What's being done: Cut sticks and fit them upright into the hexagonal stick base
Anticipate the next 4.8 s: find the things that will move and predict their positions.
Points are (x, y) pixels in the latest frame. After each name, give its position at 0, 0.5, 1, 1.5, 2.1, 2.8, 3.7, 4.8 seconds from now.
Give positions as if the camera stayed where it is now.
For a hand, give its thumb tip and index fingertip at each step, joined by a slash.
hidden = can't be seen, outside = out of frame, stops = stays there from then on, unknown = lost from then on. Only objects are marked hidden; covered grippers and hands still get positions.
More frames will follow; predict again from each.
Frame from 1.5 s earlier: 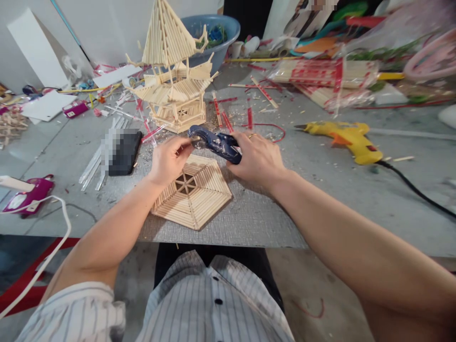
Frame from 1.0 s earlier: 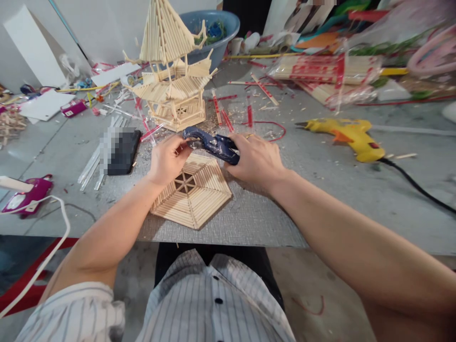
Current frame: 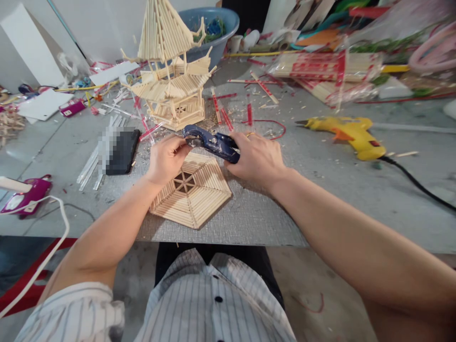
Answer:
right hand: (223, 160)/(227, 142) (223, 160)/(229, 147) (224, 160)/(225, 144) (224, 161)/(225, 144) (223, 162)/(227, 147) (225, 159)/(228, 151) (224, 161)/(226, 141) (224, 162)/(229, 149)

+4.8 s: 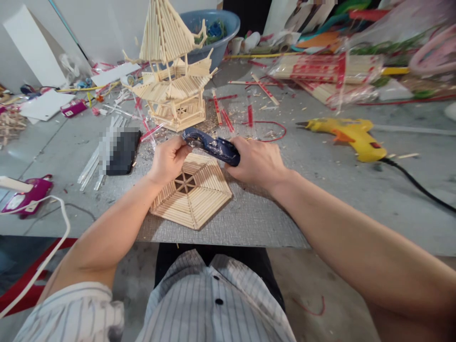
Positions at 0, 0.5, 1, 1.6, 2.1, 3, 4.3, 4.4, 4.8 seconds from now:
blue cutting pliers: (217, 147) (230, 133) (222, 139) (226, 136) (234, 131) (227, 130) (224, 134) stops
short wooden stick piece: hidden (196, 143) (200, 141) (174, 137) (167, 117) (171, 111) stops
left hand: (190, 146)/(187, 154) (194, 147)/(196, 151) (188, 151)/(201, 144) (177, 137)/(177, 138) (170, 116)/(172, 126) (173, 112)/(174, 119) stops
right hand: (224, 162)/(230, 150) (237, 151)/(240, 141) (233, 157)/(236, 136) (233, 155)/(237, 132) stops

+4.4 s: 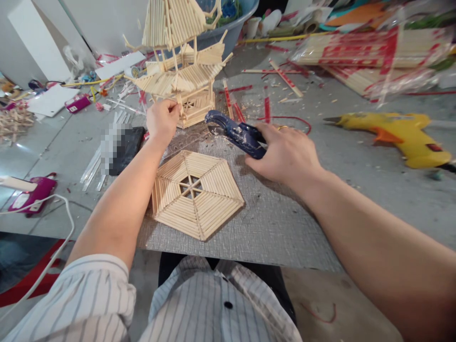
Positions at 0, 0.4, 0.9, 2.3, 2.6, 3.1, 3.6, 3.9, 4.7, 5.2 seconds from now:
blue cutting pliers: (241, 135) (241, 135) (242, 135) (245, 139) (229, 146) stops
short wooden stick piece: (176, 106) (176, 106) (176, 108) hidden (179, 134) hidden hidden hidden hidden (144, 133)
red and clear chopstick wrapper: (229, 100) (229, 100) (229, 100) (229, 100) (229, 100) (222, 95) (266, 41) (190, 126) (187, 150) (203, 143)
long wooden chopstick: hidden hidden hidden hidden hidden hidden (264, 38) (191, 124) (164, 135) (181, 138)
long wooden chopstick: hidden hidden hidden hidden hidden hidden (268, 37) (193, 122) (164, 132) (181, 136)
right hand: (246, 156)/(249, 129) (248, 155)/(249, 130) (246, 157)/(250, 131) (233, 136)/(245, 129) (239, 102)/(239, 106) (223, 107)/(227, 100) (271, 71)/(259, 84) (218, 139)/(217, 142) (212, 160)/(208, 161) (228, 146)/(225, 146)

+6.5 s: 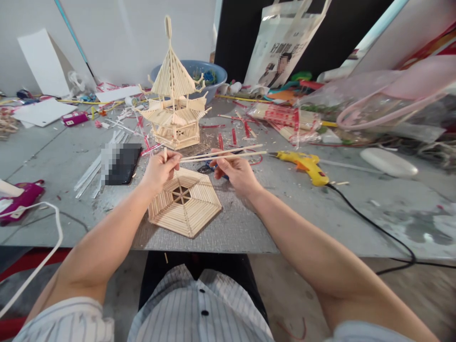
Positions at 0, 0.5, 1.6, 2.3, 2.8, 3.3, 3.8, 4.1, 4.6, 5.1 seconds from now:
short wooden stick piece: (165, 155) hidden (198, 186) hidden hidden hidden hidden hidden (200, 176) (190, 167)
long wooden chopstick: (222, 158) (225, 162) (216, 168) (210, 167) (185, 148) (187, 145) (190, 144) (191, 144) (209, 152) (192, 143)
long wooden chopstick: (221, 152) (223, 160) (215, 167) (209, 166) (188, 149) (189, 146) (193, 146) (194, 145) (212, 153) (242, 132)
left hand: (179, 156)/(179, 158) (197, 188)/(208, 186) (209, 183)/(206, 185) (210, 186)/(207, 188) (195, 164)/(193, 165) (201, 169)/(198, 169) (203, 169)/(201, 170) (203, 172)/(202, 172) (210, 184)/(206, 188) (201, 170)/(197, 174)
right hand: (215, 159)/(212, 166) (222, 157)/(218, 164) (210, 167)/(212, 174) (208, 168)/(205, 167) (193, 198)/(195, 156) (194, 195)/(199, 153) (194, 195)/(196, 155) (196, 190)/(195, 163) (200, 176)/(203, 177) (235, 153)/(236, 155)

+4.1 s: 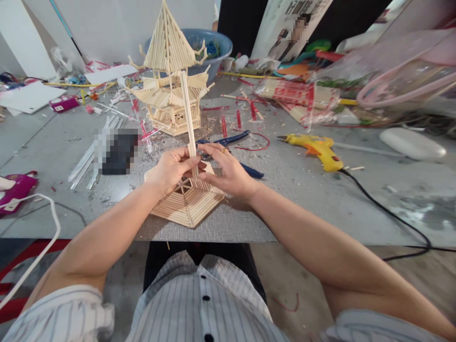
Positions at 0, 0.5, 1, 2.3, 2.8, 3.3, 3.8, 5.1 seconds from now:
short wooden stick piece: hidden (200, 164) (189, 153) (188, 153) (192, 157) (196, 162) (200, 167) hidden
long wooden chopstick: (189, 127) (209, 136) (190, 127) (190, 129) (182, 133) (184, 130) (209, 143) (187, 124)
long wooden chopstick: (192, 127) (211, 137) (246, 111) (213, 142) stops
left hand: (203, 158)/(201, 159) (210, 172)/(206, 176) (200, 157)/(196, 161) (197, 159)/(196, 161) (195, 154)/(194, 157) (201, 157)/(198, 158) (210, 175)/(207, 180) (185, 148)/(184, 152)
right hand: (195, 179)/(193, 149) (200, 164)/(203, 164) (238, 137)/(239, 139) (219, 151)/(211, 140) (194, 183)/(195, 144) (191, 184)/(193, 142) (201, 162)/(197, 161) (226, 161)/(231, 160)

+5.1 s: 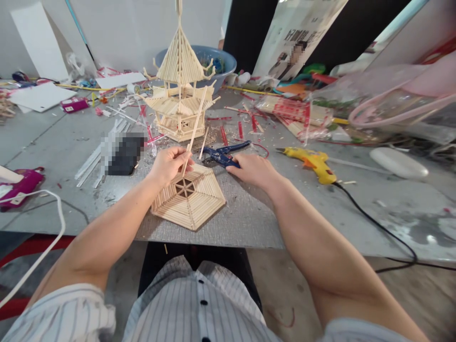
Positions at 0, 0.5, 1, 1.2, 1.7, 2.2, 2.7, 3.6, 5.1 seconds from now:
blue cutting pliers: (224, 157) (249, 121) (245, 122) (250, 122) (274, 117) (235, 143) (229, 148) (230, 149) (228, 151)
long wooden chopstick: (195, 131) (194, 124) (206, 131) (211, 137) (234, 102) (225, 114) (242, 129) (247, 132) (240, 126)
left hand: (191, 153)/(190, 157) (191, 151)/(191, 154) (200, 159)/(198, 163) (206, 161)/(204, 166) (210, 133)/(209, 140) (205, 138)/(202, 147) (209, 147)/(207, 157) stops
right hand: (228, 168)/(233, 168) (238, 145)/(250, 146) (233, 156)/(235, 152) (233, 158)/(229, 150) (248, 147)/(249, 135) (238, 162)/(237, 143) (234, 168)/(230, 147) (235, 168)/(231, 151) (232, 168)/(235, 163)

